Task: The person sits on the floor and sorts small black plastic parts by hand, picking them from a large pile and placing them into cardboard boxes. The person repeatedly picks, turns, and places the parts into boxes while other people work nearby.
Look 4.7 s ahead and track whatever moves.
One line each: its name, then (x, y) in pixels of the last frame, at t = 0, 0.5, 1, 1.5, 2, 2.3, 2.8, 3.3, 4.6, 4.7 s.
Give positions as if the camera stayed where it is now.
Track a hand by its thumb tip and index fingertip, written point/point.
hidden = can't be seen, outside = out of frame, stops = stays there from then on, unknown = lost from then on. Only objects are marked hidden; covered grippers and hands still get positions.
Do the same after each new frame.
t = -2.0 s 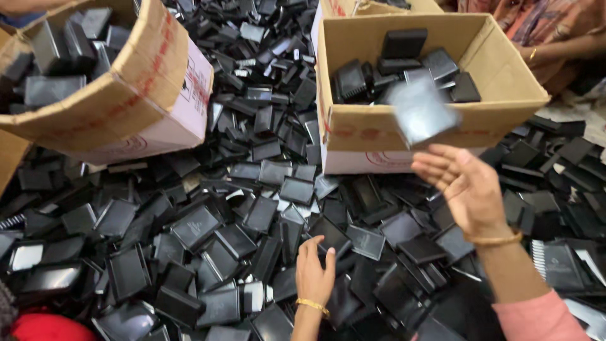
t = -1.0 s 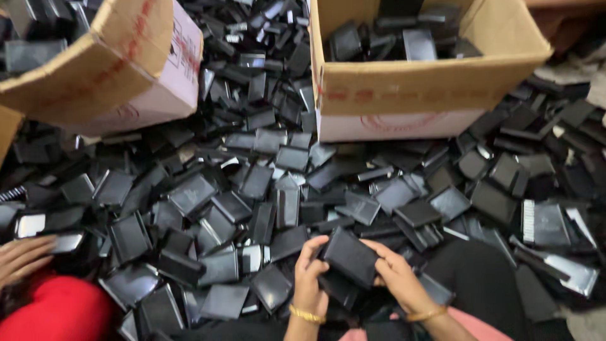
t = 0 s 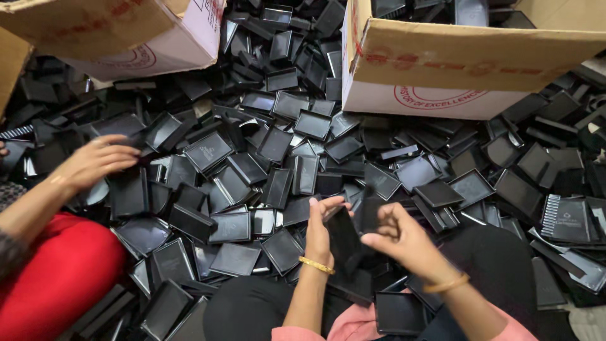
black plastic tray: (343, 239) (343, 256) (417, 62) hidden hidden hidden hidden hidden hidden hidden
ribbed black plastic cover: (369, 210) (348, 247) (416, 62) hidden hidden hidden hidden hidden hidden hidden
black plastic tray: hidden (360, 222) (360, 222) (360, 211) (377, 238) (350, 238) (355, 230) (358, 248) (340, 262) (343, 255)
ribbed black plastic cover: hidden hidden hidden (382, 246) (435, 211) (362, 231) (362, 222) (357, 245) (381, 230) (349, 256)
left hand: (311, 201)/(341, 201) (316, 205)/(335, 224) (316, 201)/(318, 199) (360, 220)/(353, 196) (354, 220)/(362, 203) (327, 205)/(328, 196) (337, 209)/(336, 185) (330, 203)/(326, 219) (328, 234)/(318, 213) (331, 230)/(327, 213)
right hand: (364, 237)/(368, 209) (355, 265)/(349, 257) (440, 96)/(424, 102) (373, 259)/(382, 227) (452, 220)/(451, 217) (373, 250)/(365, 222) (366, 245)/(374, 214) (372, 263)/(359, 247) (383, 249)/(391, 226) (350, 277)/(358, 246)

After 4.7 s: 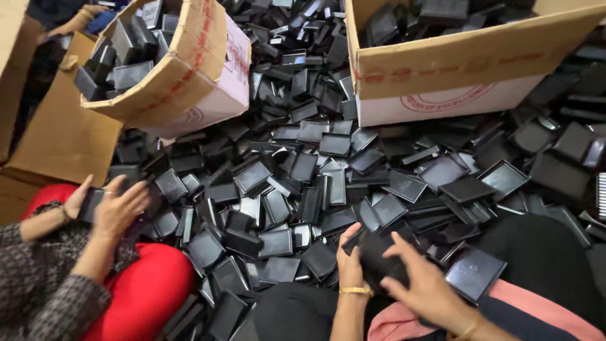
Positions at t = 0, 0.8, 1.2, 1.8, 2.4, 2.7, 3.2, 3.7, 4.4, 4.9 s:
black plastic tray: (373, 258) (373, 256) (383, 266) hidden hidden hidden hidden hidden hidden hidden
black plastic tray: hidden hidden hidden (402, 240) (375, 252) (402, 262) (475, 256) (510, 281) (545, 240) hidden
ribbed black plastic cover: hidden hidden hidden hidden (560, 170) (573, 176) (555, 267) (517, 282) (545, 240) hidden
ribbed black cover with logo: (601, 195) (601, 195) (601, 195) (601, 195) (601, 195) (601, 195) (601, 195) (601, 195) (601, 195) outside
left hand: (364, 238)/(359, 223) (337, 239)/(363, 225) (360, 233)/(357, 247) (400, 254)/(391, 234) (359, 239)/(358, 219) (369, 234)/(392, 226) (445, 220)/(471, 216) (494, 243)/(502, 232) (534, 240)/(494, 230) (498, 206)/(483, 177)
right hand: (385, 280)/(389, 249) (375, 283)/(378, 244) (396, 274)/(389, 261) (478, 149)/(458, 138) (511, 168)/(521, 146) (570, 181)/(578, 159) (560, 291)/(568, 248) (518, 287)/(522, 254) (557, 262)/(552, 246) (590, 195)/(601, 179)

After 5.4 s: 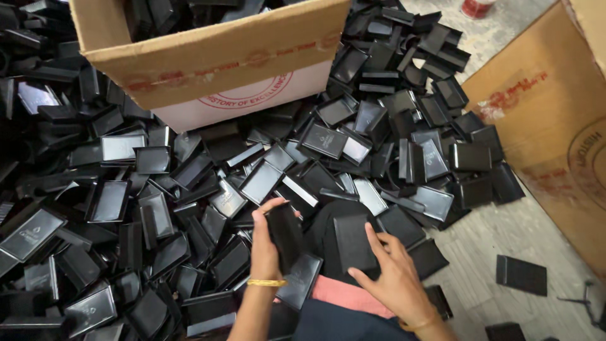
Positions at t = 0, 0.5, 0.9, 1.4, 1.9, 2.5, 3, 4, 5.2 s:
black plastic tray: (286, 237) (313, 253) (322, 254) (344, 264) hidden hidden hidden hidden hidden
ribbed black cover with logo: (353, 242) (323, 251) (328, 250) (345, 263) hidden hidden hidden hidden hidden
flat black plastic case: (400, 225) (400, 225) (400, 225) (400, 225) (400, 224) (407, 230) (261, 93) outside outside
glossy black plastic case: (472, 157) (472, 157) (472, 157) (472, 157) (472, 157) (472, 157) (472, 157) (477, 129) hidden
left hand: (259, 212)/(280, 202) (287, 224)/(309, 211) (299, 227)/(321, 213) (336, 236)/(311, 246) (328, 244)/(317, 221) (303, 276)/(300, 250) (237, 128)/(242, 133) (306, 268)/(336, 267) (306, 271)/(336, 277)
right hand: (352, 274)/(368, 225) (336, 282)/(341, 239) (336, 287)/(335, 246) (353, 275)/(351, 258) (396, 231)/(403, 196) (417, 238)/(417, 225) (402, 250)/(392, 239) (483, 117)/(482, 116) outside

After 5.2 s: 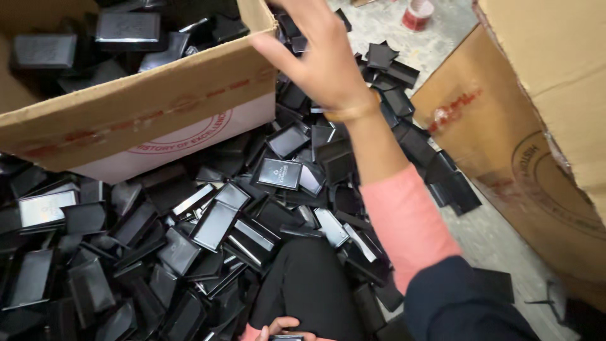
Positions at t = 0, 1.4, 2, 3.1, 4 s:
black plastic tray: (287, 337) outside (295, 292) (153, 160) hidden
ribbed black plastic cover: hidden (323, 205) (308, 284) (153, 160) hidden
left hand: (276, 315)/(309, 315) (260, 320)/(298, 312) (264, 263)/(292, 244) (155, 204)/(171, 199) (233, 282)/(242, 249)
right hand: (261, 40)/(270, 0) (325, 232)/(331, 202) (312, 314)/(315, 261) (383, 249)/(366, 232) (376, 249)/(375, 233)

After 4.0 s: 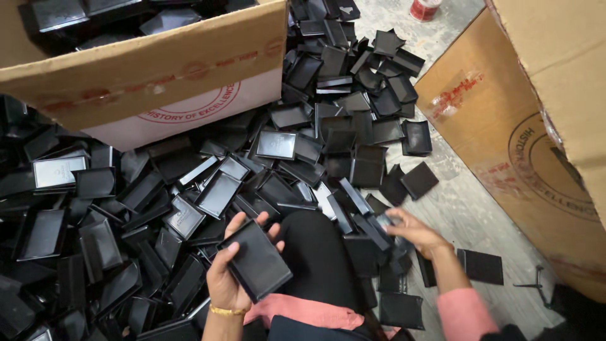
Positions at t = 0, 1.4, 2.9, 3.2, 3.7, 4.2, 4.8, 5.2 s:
black plastic tray: (256, 260) (267, 282) hidden hidden hidden hidden hidden hidden
ribbed black plastic cover: (390, 228) (274, 279) hidden hidden hidden hidden hidden hidden
black plastic tray: hidden hidden (301, 295) (265, 308) (235, 309) (250, 307) (264, 328) (255, 324)
ribbed black plastic cover: hidden hidden (247, 215) (246, 201) (318, 243) (274, 283) (268, 323) (257, 319)
left hand: (235, 244)/(244, 216) (235, 260)/(259, 242) (307, 282)/(307, 265) (243, 295)/(242, 269) (193, 288)/(215, 263) (214, 282)/(231, 260) (213, 292)/(248, 283) (184, 314)/(220, 314)
right hand: (373, 228)/(372, 215) (279, 302)/(277, 256) (252, 236)/(245, 196) (263, 210)/(255, 181) (327, 258)/(327, 237) (287, 311)/(282, 269) (285, 329)/(271, 298) outside/(286, 311)

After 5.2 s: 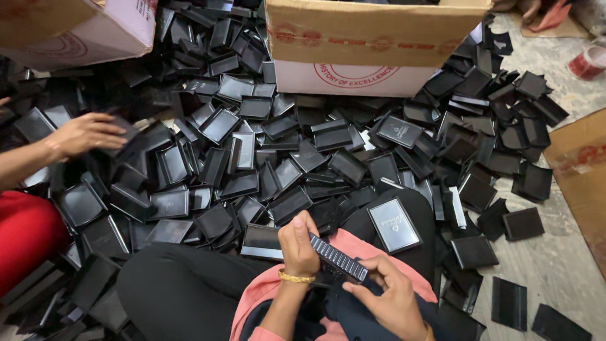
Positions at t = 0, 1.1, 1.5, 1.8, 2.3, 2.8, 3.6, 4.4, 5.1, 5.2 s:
black plastic tray: hidden (383, 251) (330, 224) hidden hidden hidden hidden hidden hidden hidden
black plastic cover: hidden hidden (476, 193) (451, 193) (359, 194) (302, 213) (262, 233) (281, 241) (275, 203) (277, 208)
black plastic tray: hidden hidden hidden (353, 119) (317, 137) (241, 253) (254, 234) (279, 243) (275, 203) (277, 208)
left hand: (297, 219)/(311, 238) (371, 245)/(365, 225) (316, 202)/(328, 195) (371, 136)/(356, 144) (314, 153)/(317, 150) (203, 216)/(236, 218) (220, 216)/(242, 194) (249, 211)/(249, 228) (261, 210)/(257, 196) (252, 208)/(251, 192)
right hand: (346, 292)/(355, 268) (455, 186)/(484, 176) (468, 194)/(480, 185) (456, 203)/(470, 187) (381, 204)/(387, 188) (315, 220)/(320, 205) (268, 265)/(268, 223) (291, 250)/(292, 243) (277, 212)/(277, 181) (278, 209)/(282, 192)

